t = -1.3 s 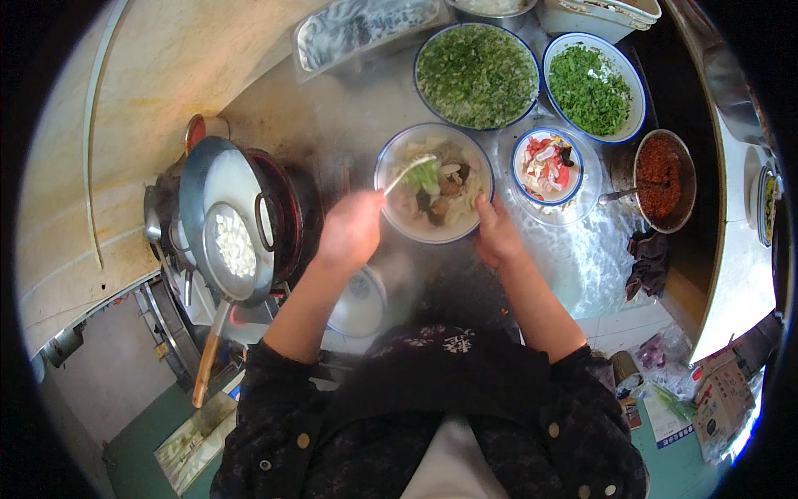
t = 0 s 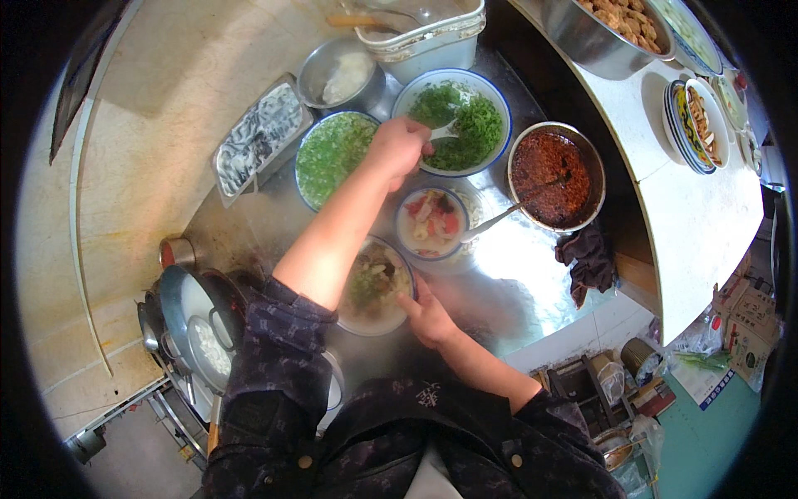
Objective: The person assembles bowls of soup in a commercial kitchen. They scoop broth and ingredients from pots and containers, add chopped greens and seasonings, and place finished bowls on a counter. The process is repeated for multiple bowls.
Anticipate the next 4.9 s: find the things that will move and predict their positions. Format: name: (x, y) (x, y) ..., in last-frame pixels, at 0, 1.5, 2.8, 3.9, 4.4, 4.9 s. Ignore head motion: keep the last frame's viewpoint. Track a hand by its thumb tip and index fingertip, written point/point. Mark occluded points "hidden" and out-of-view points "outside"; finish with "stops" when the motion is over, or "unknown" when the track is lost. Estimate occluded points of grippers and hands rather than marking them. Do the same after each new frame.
small white spoon: (439, 132) (308, 169) (300, 185) stops
large steel ladle: hidden hidden (153, 353) (170, 329) (198, 340) (179, 380)
wooden-handled strainer with white pieces: (209, 352) (209, 352) (209, 352) (203, 367) (158, 382) (182, 384)
left hand: (427, 133)/(427, 137) (294, 181)/(288, 180) (177, 364)/(180, 365) (224, 460)/(229, 442) (206, 471)/(205, 452) (221, 466)/(220, 449)
right hand: (395, 294)/(402, 267) (427, 325)/(433, 301) (280, 396)/(265, 381) (254, 384)/(258, 372) (255, 377)/(259, 371) (239, 419)/(236, 409)

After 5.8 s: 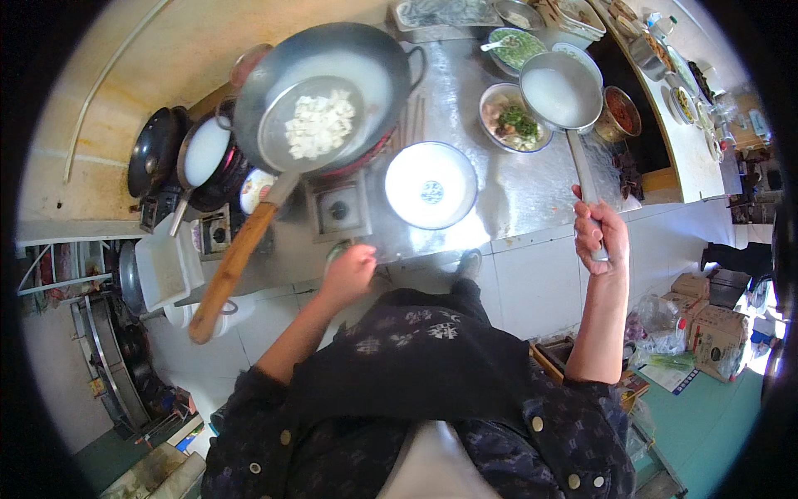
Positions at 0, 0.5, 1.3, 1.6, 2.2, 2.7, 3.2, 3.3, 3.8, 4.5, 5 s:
large steel ladle: (564, 100) (597, 116) (579, 98) (580, 96) (582, 100) (582, 99) (581, 97) (580, 96) (578, 94) stops
empty white bowl with blue pattern: (430, 185) (412, 194) (431, 180) stops
wooden chopsticks: hidden hidden (507, 143) (507, 134) (510, 111) (501, 109) (504, 125) (516, 126) (510, 106) (511, 120) (506, 127)
left hand: (368, 260)/(367, 247) (393, 217)/(381, 208) (487, 182)/(490, 167) (496, 154)/(498, 143) (499, 125)/(499, 117) (488, 126)/(487, 117) (490, 142)/(490, 134) (502, 147)/(503, 137) (499, 125)/(500, 117) (502, 148)/(506, 131) (490, 156)/(493, 142)
right hand: (591, 205)/(577, 190) (625, 207)/(611, 195) (619, 187)/(603, 175) (621, 185)/(606, 173) (623, 187)/(608, 176) (623, 188)/(608, 176) (623, 187)/(607, 175) (623, 185)/(607, 174) (622, 183)/(606, 174) (618, 182)/(603, 171) (616, 186)/(603, 172)

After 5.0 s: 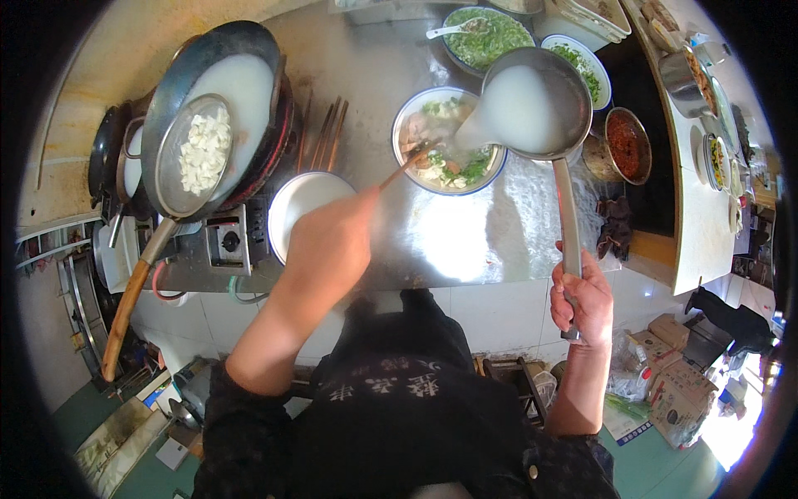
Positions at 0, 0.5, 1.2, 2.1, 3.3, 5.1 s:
blue-rimmed bowl of soup: (449, 141) (449, 141) (449, 141) (449, 141) (453, 140) (592, 212)
large steel ladle: (540, 115) (542, 117) (575, 121) (182, 103) (207, 136) (207, 136)
wooden chopsticks: (399, 171) (380, 176) (359, 127) hidden hidden hidden
long metal chili spoon: hidden hidden hidden hidden (595, 136) (621, 130)
left hand: (361, 218)/(373, 194) (344, 229)/(357, 202) (305, 219)/(307, 194) (278, 289)/(272, 274) (378, 201)/(406, 183) (612, 116)/(608, 120)
right hand: (567, 278)/(559, 245) (562, 280)/(557, 248) (588, 289)/(574, 255) (238, 253)/(242, 240) (473, 173)/(463, 155) (586, 249)/(575, 231)

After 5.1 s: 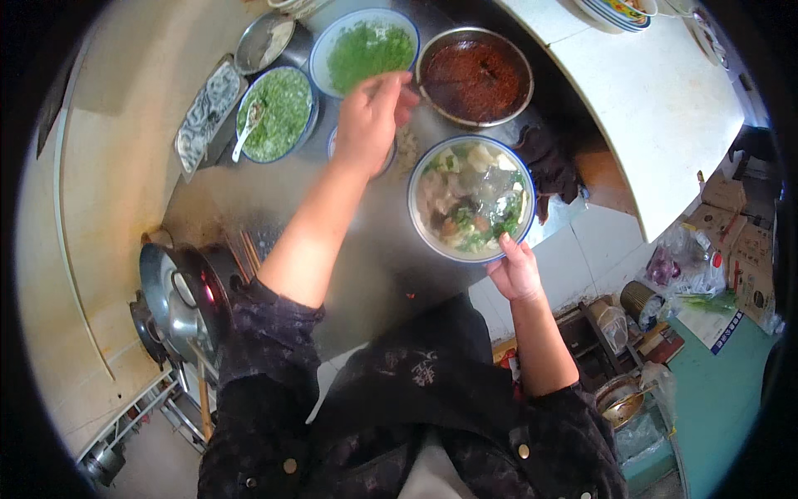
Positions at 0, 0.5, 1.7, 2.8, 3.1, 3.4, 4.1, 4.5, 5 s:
blue-rimmed bowl of soup: (471, 200) (475, 187) (474, 187) (473, 188) (477, 206) (493, 287) outside outside outside
long metal chili spoon: (430, 82) (447, 101) (428, 139) (417, 145) (427, 94) (405, 119) stops
left hand: (401, 82)/(413, 82) (425, 104)/(426, 104) (350, 159)/(373, 153) (334, 193)/(353, 178) (387, 116)/(390, 101) (358, 151)/(341, 136) (403, 355)/(410, 344) (467, 377)/(472, 370) (469, 393)/(477, 387)
right hand: (504, 233)/(489, 213) (504, 225)/(491, 204) (505, 221)/(487, 202) (501, 218)/(493, 197) (504, 234)/(498, 212) (519, 304)/(518, 272) outside/(533, 488) outside outside

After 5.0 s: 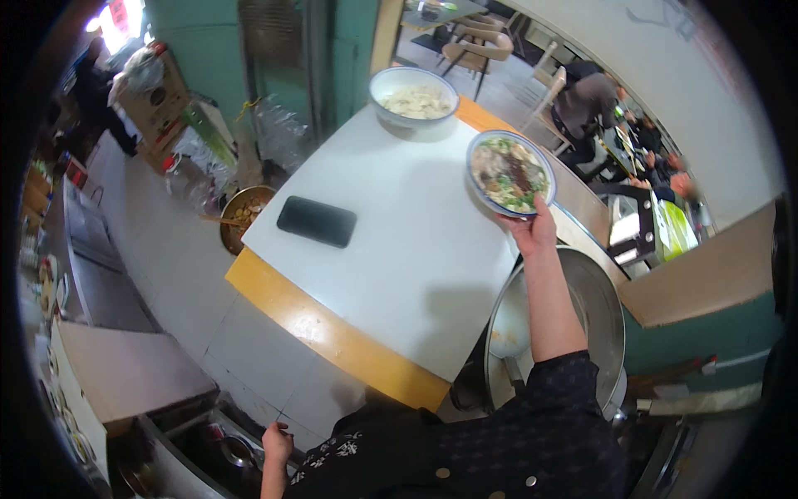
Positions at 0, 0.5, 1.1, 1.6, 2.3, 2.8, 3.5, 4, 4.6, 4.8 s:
left hand: (290, 436)/(283, 429) (308, 459)/(304, 453) outside outside outside outside outside outside outside unknown
right hand: (537, 194)/(521, 185) (495, 186)/(491, 187) (211, 486)/(201, 477) outside outside outside unknown

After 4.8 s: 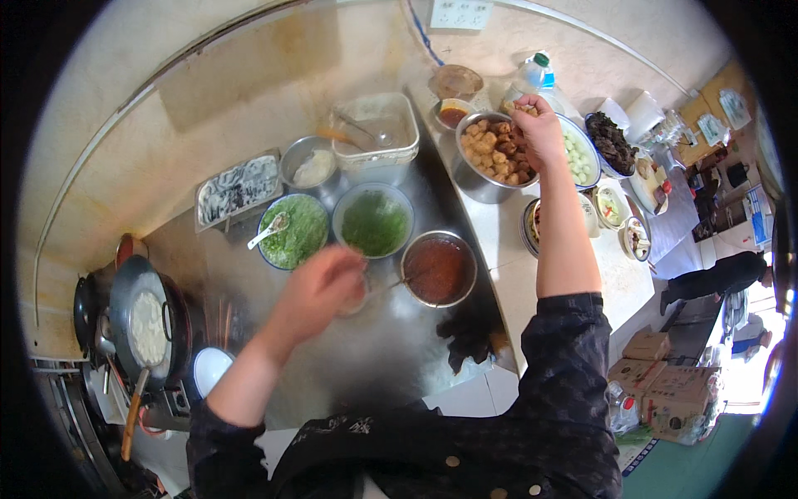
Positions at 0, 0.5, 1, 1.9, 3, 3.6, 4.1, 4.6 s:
handful of fried meatballs: (522, 109) (372, 234) (263, 315) (146, 286) hidden hidden hidden hidden
left hand: (356, 271)/(361, 254) (349, 238)/(359, 232) (241, 305)/(252, 297) (146, 288)/(147, 271) (156, 282)/(154, 273) (154, 317)/(155, 308) (174, 335)/(174, 323) (166, 394)/(166, 385)
right hand: (509, 112)/(515, 105) (366, 245)/(362, 230) (254, 318)/(252, 305) (136, 286)/(141, 292) (152, 272)/(158, 259) (498, 131)/(506, 127) (492, 104)/(491, 115) (149, 263)/(150, 255)

